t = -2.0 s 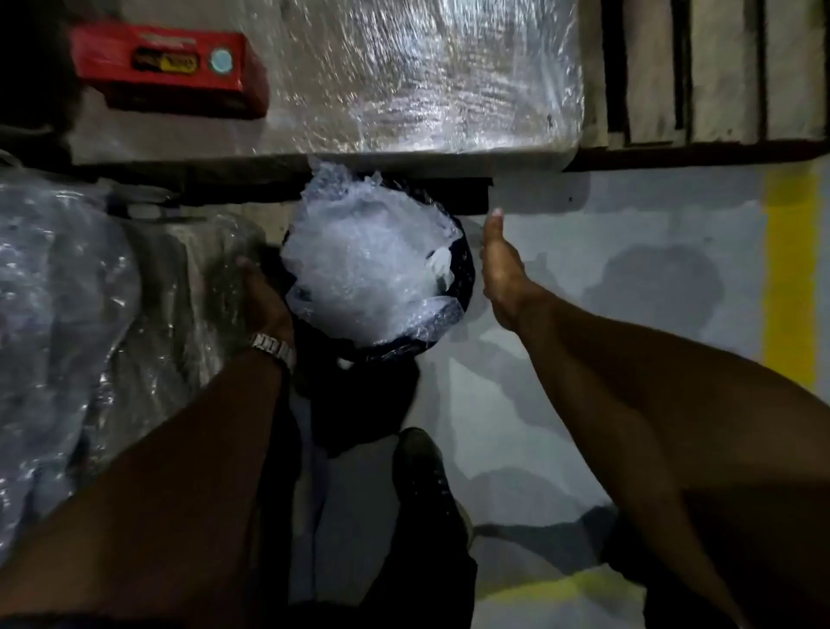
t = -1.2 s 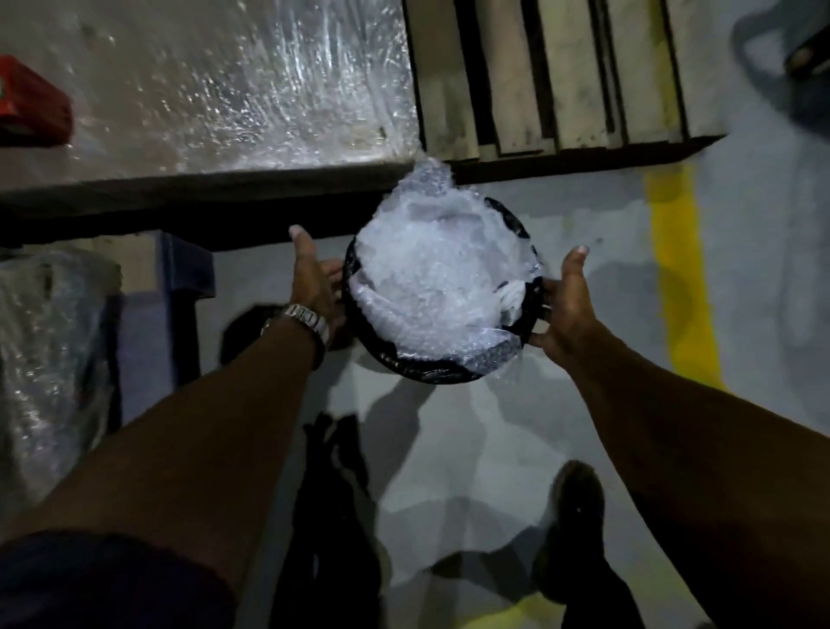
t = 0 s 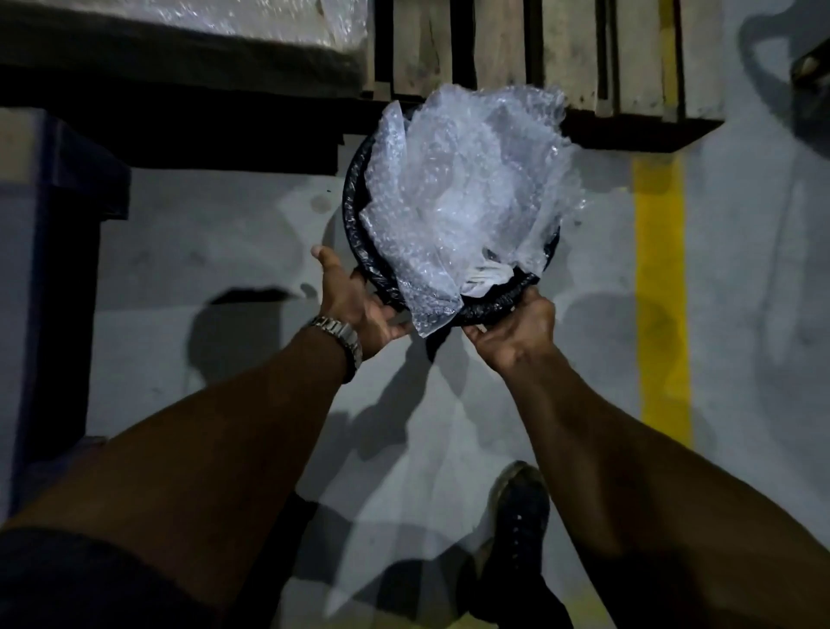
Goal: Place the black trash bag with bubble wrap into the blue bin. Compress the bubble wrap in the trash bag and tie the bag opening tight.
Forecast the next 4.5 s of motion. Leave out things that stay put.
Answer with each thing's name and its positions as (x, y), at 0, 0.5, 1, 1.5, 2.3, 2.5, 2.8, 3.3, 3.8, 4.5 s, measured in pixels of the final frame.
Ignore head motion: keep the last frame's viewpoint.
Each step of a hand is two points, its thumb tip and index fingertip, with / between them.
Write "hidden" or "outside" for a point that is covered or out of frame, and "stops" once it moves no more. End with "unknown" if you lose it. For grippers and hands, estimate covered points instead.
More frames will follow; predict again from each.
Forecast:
black trash bag: (450, 231) (449, 236) (451, 257) (455, 249) (480, 221) (471, 228) (480, 222) (461, 207) (504, 172) (514, 190)
crumpled bubble wrap: (464, 195) (464, 195) (464, 195) (464, 195) (476, 143) (475, 151) (479, 136) (472, 125) (535, 51) (542, 72)
left hand: (315, 244)/(383, 262) (378, 274)/(419, 279) (384, 275)/(428, 274) (368, 277)/(372, 278) (336, 197)/(341, 200) (405, 188)/(348, 202) (323, 153)/(313, 170) (388, 48)/(384, 52) (541, 50)/(559, 65) (536, 94)/(514, 95)
right hand: (522, 285)/(494, 270) (506, 299)/(494, 291) (497, 331)/(482, 334) (535, 287)/(521, 288) (660, 143)/(656, 135) (616, 111)/(605, 143) (654, 152)/(634, 170) (573, 72)/(545, 92) (507, 118)/(499, 83) (609, 152)/(617, 131)

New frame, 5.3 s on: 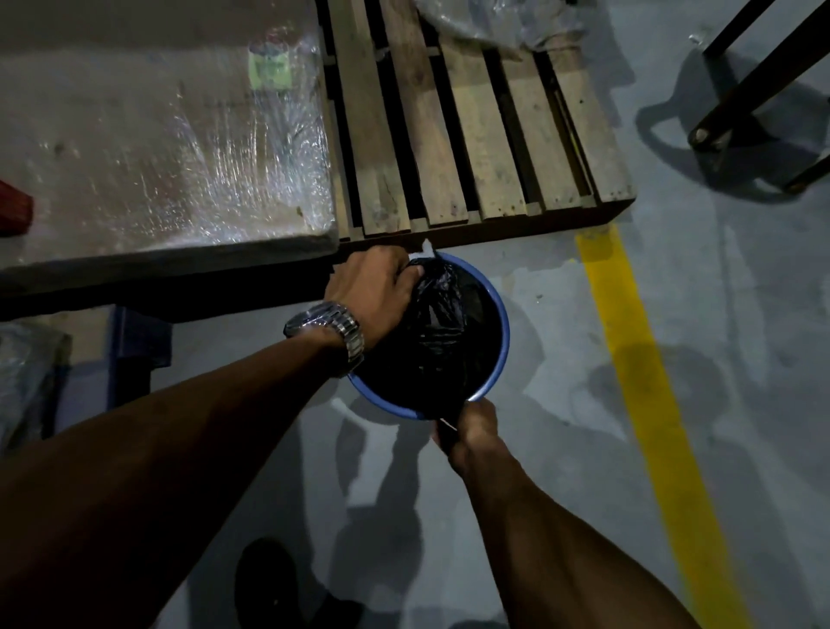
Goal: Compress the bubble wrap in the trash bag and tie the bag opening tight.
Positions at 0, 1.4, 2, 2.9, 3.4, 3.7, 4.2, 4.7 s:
blue round bin: (425, 336) (469, 334) stops
black trash bag: (428, 335) (451, 331) (445, 340) (449, 336) (459, 311) (459, 317) (451, 320) (456, 334)
crumpled bubble wrap: (425, 250) (389, 295) (416, 292) (448, 293) (418, 255) (414, 255) (427, 276) (440, 295)
left hand: (418, 259)/(396, 289) (500, 282)/(487, 293) (402, 345)/(408, 329) (439, 303)/(453, 292) (448, 309)/(460, 310) (449, 308)/(457, 299) (408, 258)/(367, 252) (415, 265)/(418, 270)
right hand: (455, 401)/(449, 390) (501, 291)/(496, 286) (522, 301)/(522, 289) (532, 305)/(526, 289) (465, 339)/(469, 300) (461, 344)/(450, 339) (474, 323)/(471, 312) (510, 319)/(508, 306)

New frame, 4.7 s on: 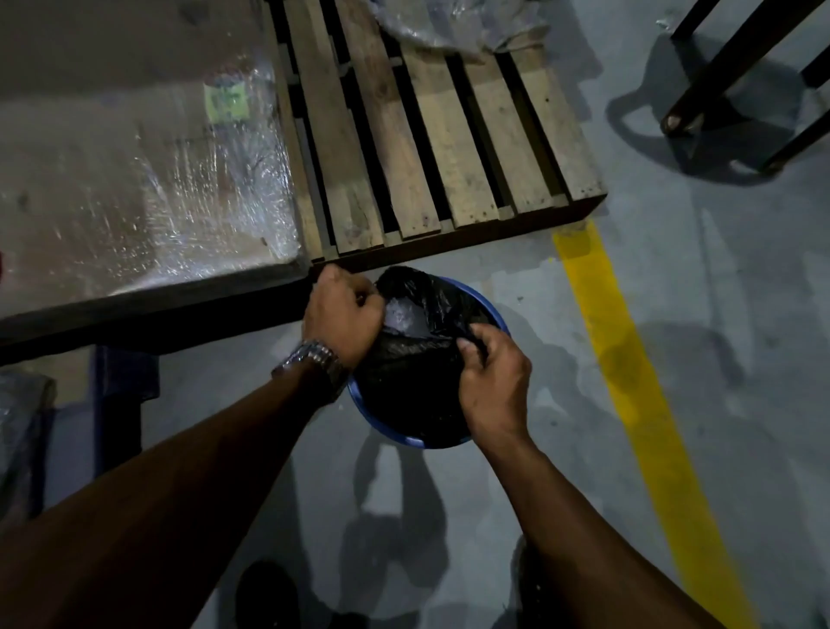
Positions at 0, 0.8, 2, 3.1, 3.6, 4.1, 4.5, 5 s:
black trash bag: (418, 357) (421, 375) stops
left hand: (372, 292)/(377, 296) (401, 377)/(428, 377) (419, 359)/(412, 355) (442, 360)/(437, 349) (434, 348)/(426, 373) (418, 385)/(424, 370) (410, 365)/(410, 385) (420, 388)/(417, 358)
right hand: (468, 338)/(468, 324) (442, 367)/(440, 349) (450, 373)/(444, 364) (454, 383)/(449, 352) (439, 379)/(426, 368) (453, 376)/(443, 383) (429, 379)/(440, 350) (428, 375)/(428, 355)

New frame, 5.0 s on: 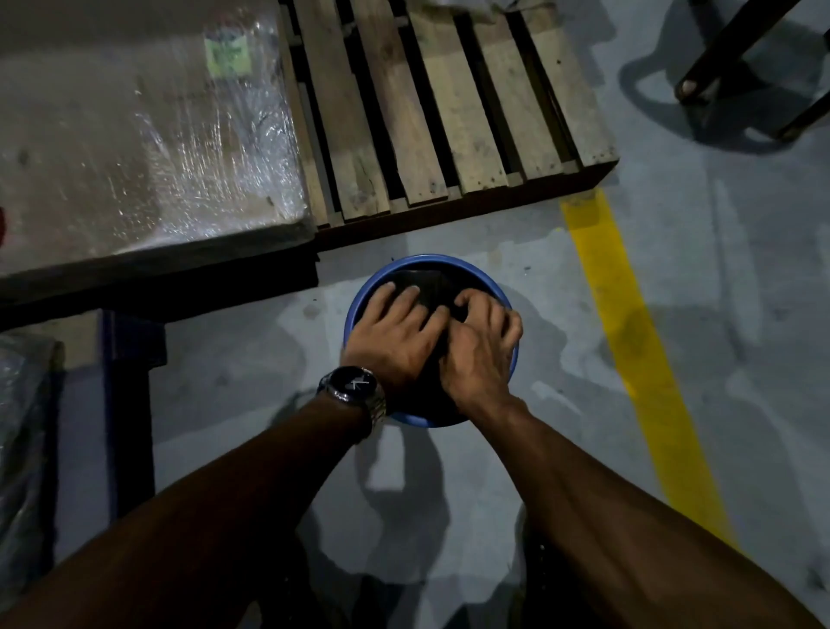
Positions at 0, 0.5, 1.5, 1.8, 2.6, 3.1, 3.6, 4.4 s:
blue round bin: (431, 340) (431, 340) (431, 340) (431, 340) (431, 340) (431, 340) (427, 349) (455, 366)
black trash bag: (434, 337) (428, 338) (434, 345) (429, 342) (433, 357) (433, 358) (435, 345) (440, 341)
left hand: (430, 343)/(427, 315) (427, 333)/(436, 342) (438, 323)/(430, 308) (423, 329)/(431, 347) (425, 346)/(422, 345) (420, 337)/(409, 335) (436, 331)/(419, 326) (448, 310)/(438, 331)
right hand: (438, 332)/(439, 313) (440, 350)/(434, 321) (451, 352)/(459, 318) (435, 355)/(433, 325) (459, 355)/(454, 343) (504, 411)/(526, 381) (501, 378)/(522, 366) (440, 339)/(450, 292)

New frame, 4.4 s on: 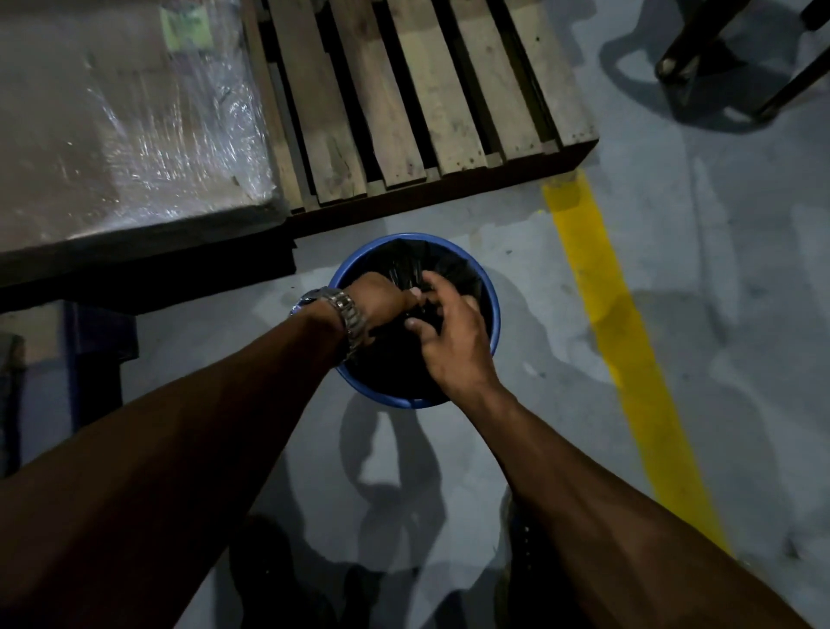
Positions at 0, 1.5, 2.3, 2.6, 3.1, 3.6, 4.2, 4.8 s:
blue round bin: (412, 320) (412, 320) (412, 320) (412, 320) (412, 320) (412, 320) (412, 320) (426, 339)
black trash bag: (415, 322) (423, 328) (420, 339) (421, 342) (420, 349) (420, 352) (424, 352) (431, 331)
left hand: (422, 289)/(413, 312) (423, 322)/(424, 297) (420, 325)/(414, 321) (427, 347)/(426, 329) (430, 351)/(425, 340) (415, 354)/(413, 339) (428, 344)/(423, 325) (443, 327)/(428, 308)
right hand: (414, 319)/(424, 271) (439, 308)/(445, 320) (433, 329)/(435, 336) (436, 323)/(438, 333) (437, 346)/(433, 339) (436, 345)/(432, 339) (449, 370)/(458, 321) (479, 382)/(508, 342)

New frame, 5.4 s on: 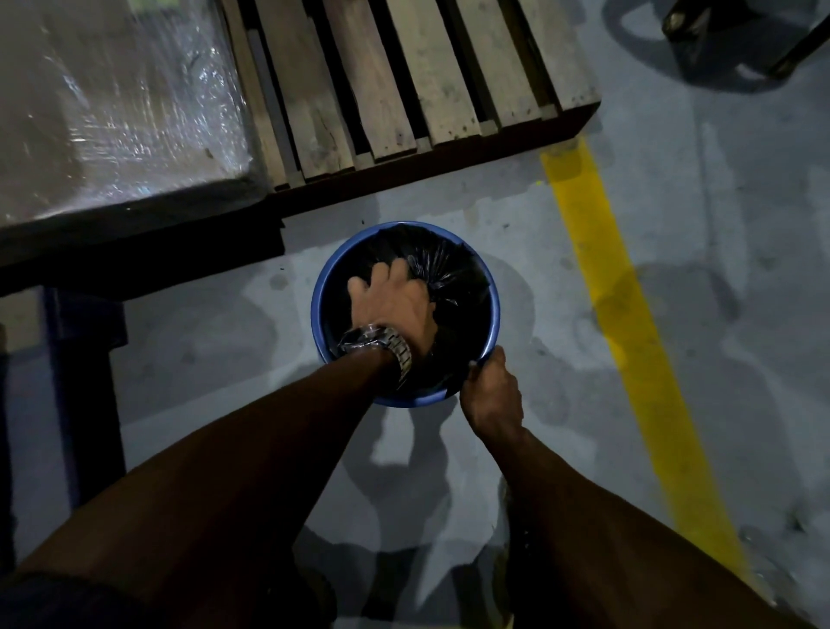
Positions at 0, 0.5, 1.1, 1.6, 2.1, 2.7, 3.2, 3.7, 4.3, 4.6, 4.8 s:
blue round bin: (405, 314) (403, 313) (398, 301) (401, 296) (411, 319) (413, 311) (413, 311) (416, 309) (415, 299) (416, 301) (408, 310)
black trash bag: (419, 309) (416, 310) (413, 300) (414, 294) (419, 310) (426, 314) (420, 305) (410, 306) (437, 290) (415, 284) (400, 288)
left hand: (434, 297)/(416, 288) (430, 285)/(417, 279) (438, 291)/(429, 285) (419, 264)/(408, 270) (427, 270)/(416, 280) (449, 292)/(431, 289) (394, 302)/(399, 291) (361, 359)/(351, 354) (349, 348)/(336, 340) (366, 350)/(353, 349) (365, 357)/(350, 360)
right hand: (471, 363)/(482, 362) (462, 366)/(464, 376) (458, 363)/(458, 368) (472, 325)/(474, 328) (473, 365)/(489, 363) (496, 303)/(491, 307) (435, 294)/(440, 299) (452, 280)/(452, 293) (512, 259)/(521, 277) (475, 232)/(487, 256) (452, 233)/(461, 259)

